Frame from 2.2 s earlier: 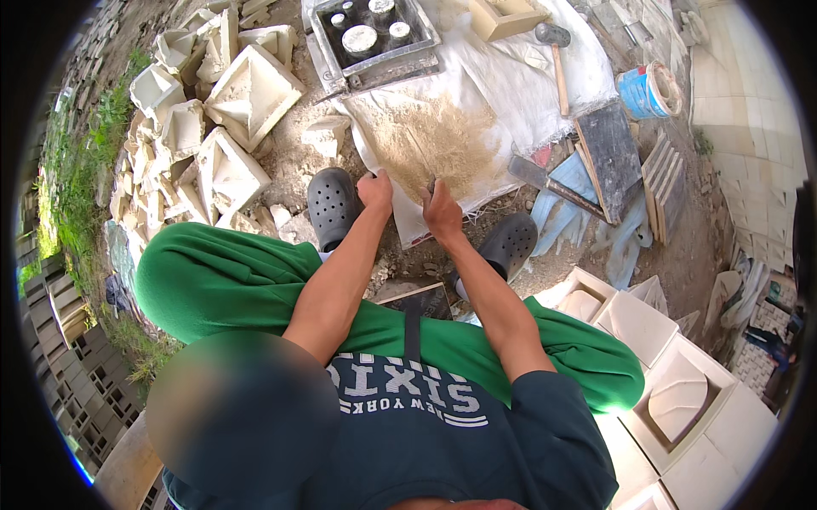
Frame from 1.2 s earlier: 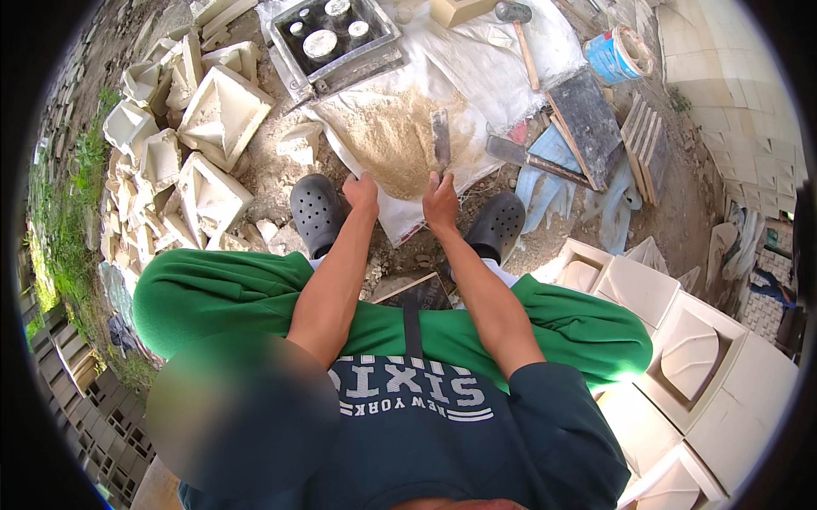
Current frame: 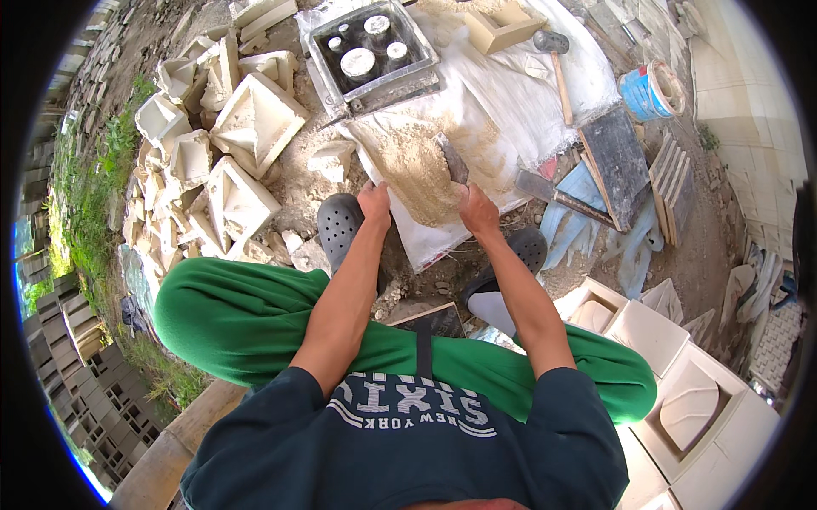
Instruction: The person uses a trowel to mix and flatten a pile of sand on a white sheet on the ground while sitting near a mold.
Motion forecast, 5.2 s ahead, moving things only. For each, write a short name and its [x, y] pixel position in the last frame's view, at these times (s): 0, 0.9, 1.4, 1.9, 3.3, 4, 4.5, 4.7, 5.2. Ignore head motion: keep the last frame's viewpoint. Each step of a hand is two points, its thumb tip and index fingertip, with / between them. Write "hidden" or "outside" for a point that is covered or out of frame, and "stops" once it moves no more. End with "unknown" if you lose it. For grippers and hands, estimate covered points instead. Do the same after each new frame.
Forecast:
metal trowel: [454, 166] [418, 122] [434, 153] [439, 166] [417, 193] [394, 176] [397, 165] stops
white sheet: [483, 125] [470, 109] [476, 112] [487, 120] stops
left hand: [385, 181]/[385, 176] [379, 176]/[375, 175] [387, 183]/[383, 179] [390, 184]/[389, 179] [387, 183]/[391, 179] [382, 173]/[385, 164] [373, 170]/[382, 168] stops
right hand: [464, 187]/[470, 190] [440, 124]/[445, 121] [460, 156]/[467, 151] [438, 201]/[451, 199] [421, 221]/[434, 219] [394, 199]/[408, 198] [398, 196]/[411, 195] [401, 199]/[414, 199] [393, 196]/[408, 195]

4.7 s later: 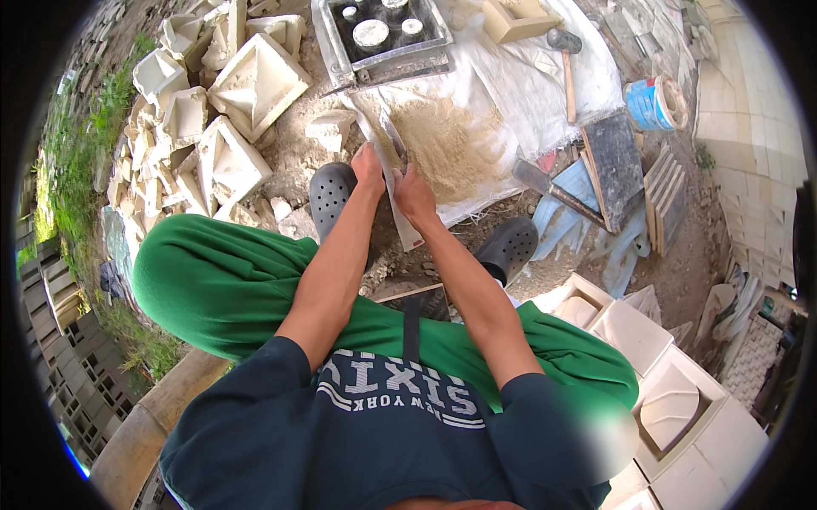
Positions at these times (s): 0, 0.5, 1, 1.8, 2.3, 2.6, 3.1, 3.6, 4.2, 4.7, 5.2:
metal trowel: [396, 143] [391, 138] [390, 135] [415, 89] [436, 125] [435, 82] [447, 139] [484, 143] [438, 151] [434, 155] [428, 156]
white sheet: [495, 112] [493, 110] [491, 109] [486, 85] [479, 90] [481, 78] [491, 112] stops
left hand: [370, 143]/[381, 142] [364, 141]/[378, 141] [361, 137]/[375, 138] [382, 150]/[378, 149] [375, 148]/[376, 152] [377, 149]/[380, 151] [395, 174]/[396, 173] stops
right hand: [396, 174]/[408, 176] [388, 170]/[403, 171] [386, 163]/[402, 163] [436, 98]/[445, 98] [454, 122]/[464, 121] [453, 86]/[465, 90] [463, 153]/[474, 148] [479, 162]/[482, 170] [443, 180]/[455, 183] [439, 181]/[449, 182] [430, 186]/[441, 187]

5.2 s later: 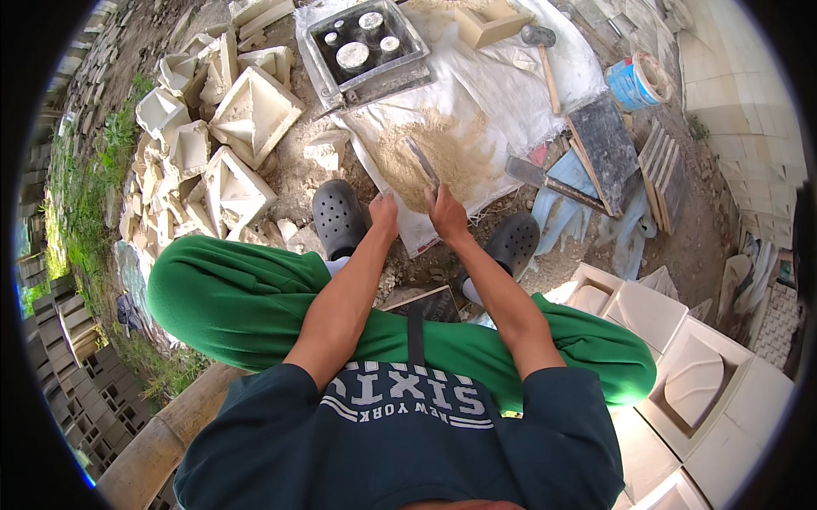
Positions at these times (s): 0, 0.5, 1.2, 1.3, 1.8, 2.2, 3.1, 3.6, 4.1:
metal trowel: [425, 166] [412, 186] [405, 197] [406, 202] [436, 173] [447, 176] [471, 171] [488, 183] [459, 175]
left hand: [393, 191]/[398, 187] [391, 191]/[395, 189] [384, 201]/[381, 201] [384, 201]/[381, 200] [394, 200]/[386, 202] stops
right hand: [430, 193]/[441, 194] [420, 206]/[433, 207] [414, 224]/[426, 220] [416, 227]/[428, 226] [440, 200]/[453, 202] [448, 203]/[460, 208] [464, 191]/[472, 198] [478, 197]/[479, 206] [465, 193]/[468, 200]

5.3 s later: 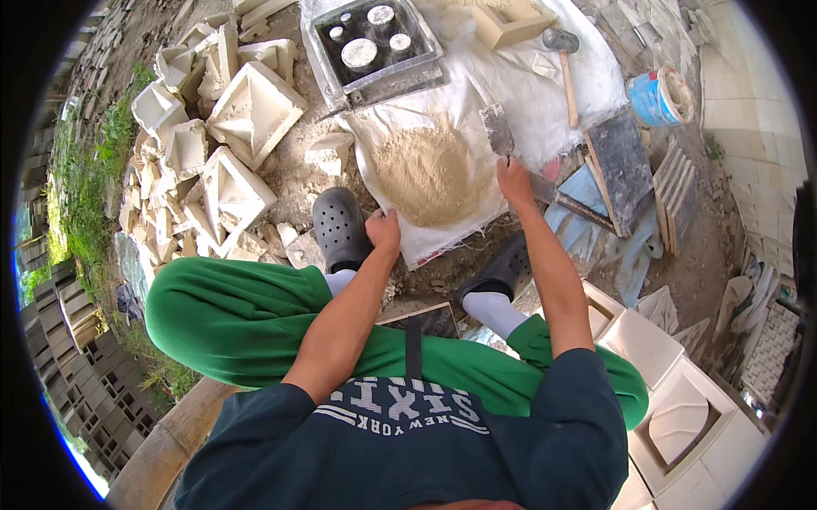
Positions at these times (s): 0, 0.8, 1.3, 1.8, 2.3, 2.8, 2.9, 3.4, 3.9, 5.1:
metal trowel: [499, 135] [456, 153] [445, 164] [436, 163] [429, 181] [411, 197] [416, 200] [430, 210] [433, 198] [464, 185]
left hand: [393, 210]/[391, 212] [395, 206]/[394, 205] [398, 206]/[396, 204] [400, 204]/[397, 201] [393, 203]/[395, 205] [393, 205]/[393, 205] [394, 205]/[394, 205] [392, 206]/[391, 204] [393, 205]/[391, 204] [393, 197]/[385, 193]
right hand: [496, 162]/[502, 167] [457, 181]/[469, 183] [451, 188]/[464, 191] [442, 189]/[456, 191] [434, 208]/[446, 210] [424, 224]/[437, 222] [423, 227]/[435, 225] [431, 237]/[445, 236] [438, 226]/[450, 227] [461, 211]/[469, 216]

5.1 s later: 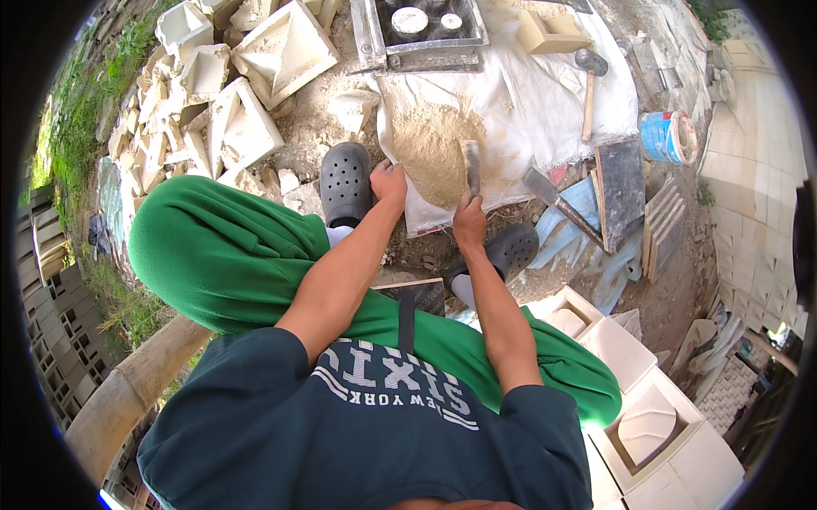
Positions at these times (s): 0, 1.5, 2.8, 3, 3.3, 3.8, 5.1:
metal trowel: [472, 170] [424, 137] [433, 119] [436, 116] [437, 127] [431, 126] [413, 148]
left hand: [401, 166]/[393, 161] [396, 145]/[389, 137] [394, 138]/[391, 136] [395, 138]/[392, 136] [395, 138]/[392, 136] [397, 138]/[391, 136] [390, 141]/[388, 131]
right hand: [465, 194]/[470, 201] [425, 161]/[437, 167] [426, 139]/[431, 143] [427, 145]/[444, 138] [432, 160]/[444, 150] [427, 164]/[438, 152] [413, 182]/[426, 179]

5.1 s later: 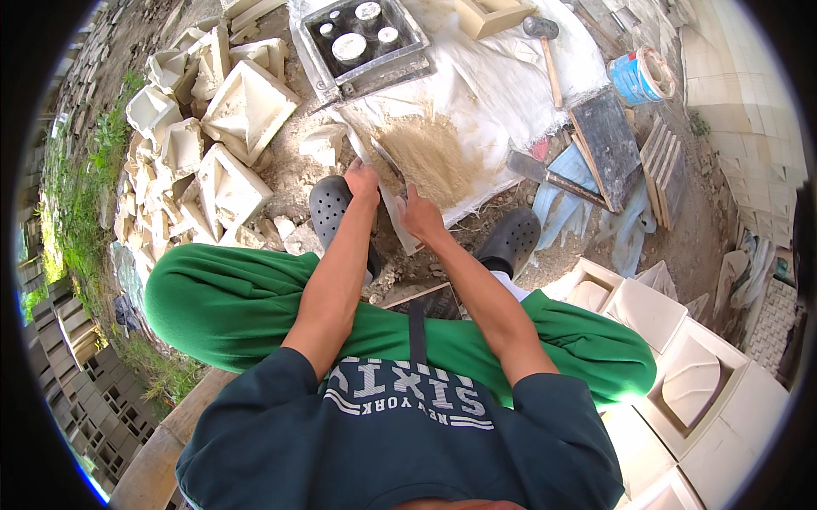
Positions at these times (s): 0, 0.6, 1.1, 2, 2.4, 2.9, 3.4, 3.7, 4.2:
metal trowel: [391, 166] [408, 168] [415, 148] [413, 165] [457, 124] [434, 112] [429, 123] [429, 142] [452, 160]
left hand: [370, 165]/[366, 156] [371, 166]/[370, 158] [382, 179]/[382, 173] [381, 179]/[381, 172] [382, 180]/[384, 172] [383, 181]/[384, 175] [383, 179]/[383, 175] [384, 179]/[387, 182] [387, 180]/[392, 187]
right hand: [399, 198]/[412, 191] [405, 192]/[418, 186] [417, 179]/[430, 174] [412, 191]/[425, 184] [462, 152]/[471, 149] [447, 137]/[453, 137] [455, 136]/[462, 129] [453, 154]/[459, 146] [453, 184]/[461, 189]

